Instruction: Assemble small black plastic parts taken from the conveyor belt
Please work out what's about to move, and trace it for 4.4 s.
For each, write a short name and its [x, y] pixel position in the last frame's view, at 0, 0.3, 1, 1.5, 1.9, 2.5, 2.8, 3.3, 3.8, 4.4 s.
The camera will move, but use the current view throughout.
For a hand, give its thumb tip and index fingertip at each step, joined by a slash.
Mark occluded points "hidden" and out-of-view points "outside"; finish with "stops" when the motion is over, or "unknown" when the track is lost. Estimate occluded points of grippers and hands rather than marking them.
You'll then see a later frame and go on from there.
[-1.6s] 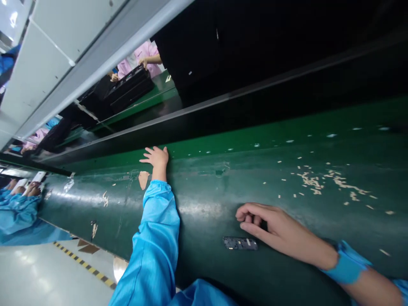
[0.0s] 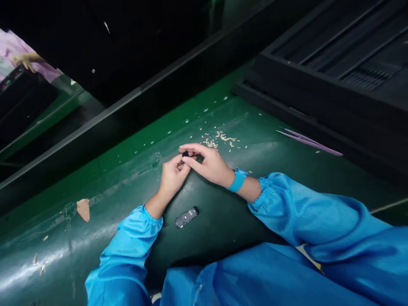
black plastic housing: [187, 156] [188, 161] [188, 163] [189, 164] [189, 164] [189, 164] [189, 164] [184, 157] stops
left hand: [193, 160]/[195, 160] [193, 160]/[191, 169] [195, 161]/[195, 167] [196, 162]/[196, 167] [196, 163]/[197, 166] [196, 163]/[195, 169] [196, 163]/[195, 169] [190, 156]/[188, 150] [188, 154]/[183, 153] [184, 152]/[181, 151]
right hand: [186, 157]/[180, 150] [187, 157]/[178, 150] [187, 157]/[182, 154] [186, 158]/[184, 155] [187, 158]/[184, 155] [186, 159]/[184, 156] [187, 159]/[185, 156] [188, 158]/[184, 148] [189, 160]/[184, 151] [191, 160]/[182, 160]

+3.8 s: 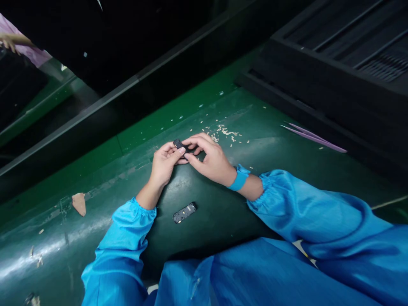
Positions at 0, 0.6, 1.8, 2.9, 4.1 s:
black plastic housing: [184, 149] [185, 150] [182, 150] [179, 176] hidden
left hand: [187, 149]/[181, 147] [183, 146]/[179, 144] [164, 143]/[177, 147] [152, 136]/[170, 138] [151, 141]/[175, 149]
right hand: [188, 154]/[183, 145] [190, 154]/[180, 154] [188, 152]/[179, 151] [184, 180]/[184, 177] unknown

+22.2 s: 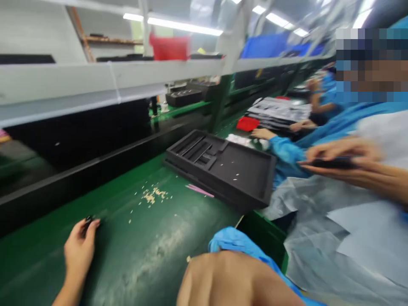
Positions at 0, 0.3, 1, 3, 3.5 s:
flat black part with metallic spots: [89, 224] [109, 224] [126, 228] hidden hidden
left hand: [99, 219]/[95, 218] [117, 222]/[115, 218] [126, 226]/[122, 227] [140, 218]/[137, 217] unknown

